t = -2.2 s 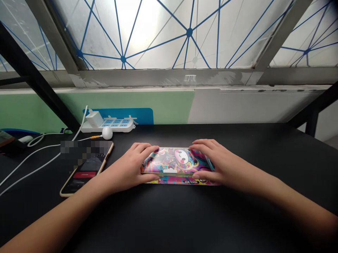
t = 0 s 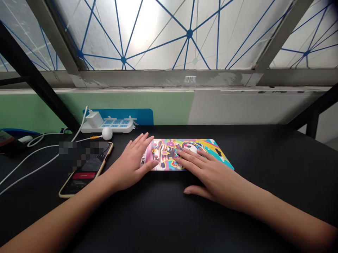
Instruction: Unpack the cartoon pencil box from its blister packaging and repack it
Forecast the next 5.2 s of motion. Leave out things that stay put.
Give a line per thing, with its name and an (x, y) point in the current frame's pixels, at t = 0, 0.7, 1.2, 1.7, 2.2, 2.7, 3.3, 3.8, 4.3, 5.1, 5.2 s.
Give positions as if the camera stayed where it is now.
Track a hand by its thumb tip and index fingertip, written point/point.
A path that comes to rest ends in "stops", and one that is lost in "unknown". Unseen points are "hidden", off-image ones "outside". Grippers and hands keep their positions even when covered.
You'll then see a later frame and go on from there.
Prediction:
green cartoon pencil box: hidden (150, 155) (158, 154) (166, 154) (165, 153) (161, 149) (161, 147) (170, 145) stops
colorful printed backing card: (184, 155) (202, 156) (215, 155) (216, 154) (220, 156) (226, 150) (253, 183) (178, 186) (174, 180) (170, 180) (170, 180)
clear plastic blister tray: hidden (150, 158) (159, 157) (167, 155) (166, 155) (164, 150) (163, 148) (173, 146) (172, 146) (169, 147) (169, 147)
right hand: (185, 188)/(174, 160) (188, 179)/(181, 153) (202, 164)/(197, 153) (184, 176)/(178, 150) (192, 170)/(182, 151) (211, 151)/(187, 145) (205, 173)/(183, 155) (140, 217)/(142, 175) (144, 202)/(143, 170) (182, 145)/(184, 137) (182, 148)/(184, 138)

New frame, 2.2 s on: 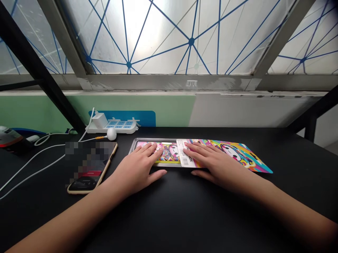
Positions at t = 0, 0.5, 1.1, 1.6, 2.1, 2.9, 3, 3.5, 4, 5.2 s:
green cartoon pencil box: (168, 153) (164, 148) (164, 146) (172, 145) (172, 145) (172, 146) (172, 146) (170, 145) (167, 143) (178, 188)
colorful printed backing card: (220, 155) (227, 150) (250, 176) (182, 182) (178, 176) (172, 167) stops
clear plastic blister tray: (169, 154) (167, 149) (167, 147) (176, 146) (175, 146) (172, 146) stops
left hand: (163, 169)/(162, 149) (154, 156)/(153, 148) (152, 150)/(154, 136) (155, 154)/(154, 139) (153, 156)/(154, 143) (153, 150)/(152, 138) (153, 150)/(152, 138) (153, 150)/(151, 135) (145, 144)/(142, 124) (144, 222)/(146, 173)
right hand: (194, 169)/(184, 151) (212, 152)/(189, 145) (207, 171)/(186, 154) (145, 212)/(146, 173) (149, 198)/(147, 168) (184, 145)/(186, 138) (184, 148)/(186, 139) (185, 152)/(187, 138) (186, 152)/(190, 137) (216, 207)/(206, 179)

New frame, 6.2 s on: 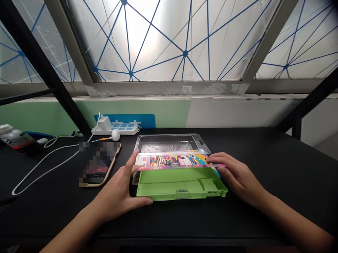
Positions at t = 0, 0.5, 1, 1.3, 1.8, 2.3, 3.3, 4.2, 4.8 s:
green cartoon pencil box: (181, 182) (182, 177) (179, 175) (178, 177) (172, 176) (172, 174) (177, 172) (171, 134) (171, 145)
left hand: (147, 197)/(139, 154) (148, 189)/(151, 174) (147, 180)/(146, 159) (150, 190)/(149, 163) (148, 197)/(143, 155) (143, 182)/(148, 160) (133, 177)/(142, 156) (157, 141)/(147, 124) (157, 150)/(152, 138)
right hand: (217, 169)/(207, 164) (211, 174)/(209, 162) (203, 163)/(202, 161) (196, 164)/(197, 163) (170, 164)/(172, 165) (181, 174)/(180, 173) (218, 179)/(211, 164) (197, 141)/(195, 128) (196, 154)/(191, 145)

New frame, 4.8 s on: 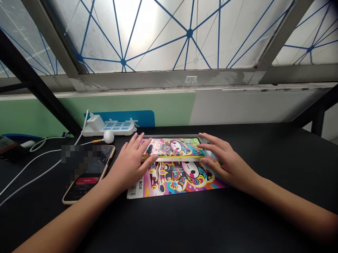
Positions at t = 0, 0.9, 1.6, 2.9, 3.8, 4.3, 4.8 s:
green cartoon pencil box: (173, 148) (167, 147) (163, 145) (166, 161) (167, 160) (170, 166) (178, 172)
colorful printed backing card: (177, 178) (179, 182) (189, 197) (239, 171) (240, 167) (230, 171) (234, 171)
clear plastic blister tray: (175, 149) (171, 147) (167, 147) (171, 163) (172, 163) (172, 169) (179, 175)
left hand: (156, 156)/(150, 139) (151, 153)/(147, 144) (153, 153)/(153, 140) (157, 162)/(156, 155) (154, 167)/(158, 151) (165, 194)/(167, 158) (138, 144)/(148, 133)
right hand: (203, 160)/(198, 149) (187, 194)/(183, 174) (187, 178)/(196, 173) (218, 154)/(226, 159) (221, 151)/(227, 156) (212, 153)/(217, 158) (215, 157)/(215, 156)

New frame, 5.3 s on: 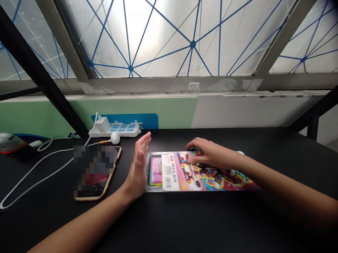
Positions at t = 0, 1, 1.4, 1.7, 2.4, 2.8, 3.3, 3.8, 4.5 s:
green cartoon pencil box: (157, 171) hidden hidden hidden (183, 154) (181, 163) (182, 162) (187, 161) (183, 157)
colorful printed backing card: (209, 171) (193, 171) (192, 170) (191, 165) (184, 161) (185, 179) (189, 179) (188, 144) (184, 141)
clear plastic blister tray: (154, 173) hidden hidden hidden (185, 156) (183, 165) (186, 165) (189, 160) (186, 155)
left hand: (139, 147)/(151, 134) (151, 151)/(145, 140) (151, 150)/(141, 140) (147, 142)/(145, 138) (138, 139)/(152, 145) (165, 160)/(165, 155) (167, 174)/(166, 152) (163, 171)/(171, 147) (158, 152)/(152, 133)
right hand: (187, 161)/(186, 151) (205, 160)/(204, 156) (204, 160)/(206, 157) (206, 158)/(210, 150) (215, 162)/(221, 162) (210, 177)/(193, 164) (208, 177)/(199, 158) (211, 154)/(206, 139) (208, 162)/(211, 141)

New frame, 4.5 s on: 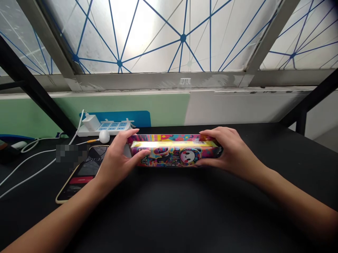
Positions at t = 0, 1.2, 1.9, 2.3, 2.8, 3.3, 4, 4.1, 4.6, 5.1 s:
green cartoon pencil box: (172, 154) hidden (152, 158) (160, 157) (171, 156) (163, 152) (172, 149) (174, 150) (173, 150) (172, 150)
colorful printed backing card: (173, 138) (182, 156) (204, 156) (214, 157) (224, 156) (227, 152) (232, 205) (201, 197) (178, 184) (175, 185)
clear plastic blister tray: (174, 152) hidden (153, 160) (162, 158) (172, 157) (167, 152) (177, 148) (179, 150) (178, 150) (175, 150)
left hand: (146, 150)/(139, 130) (155, 166)/(156, 141) (155, 166)/(156, 147) unknown
right hand: (198, 159)/(200, 137) (189, 184)/(177, 157) (191, 187)/(179, 153) (209, 164)/(199, 155) (198, 175)/(185, 148) (209, 168)/(191, 146) (178, 223)/(160, 198) (153, 235)/(142, 199) (141, 218)/(139, 208) (179, 140)/(183, 142)

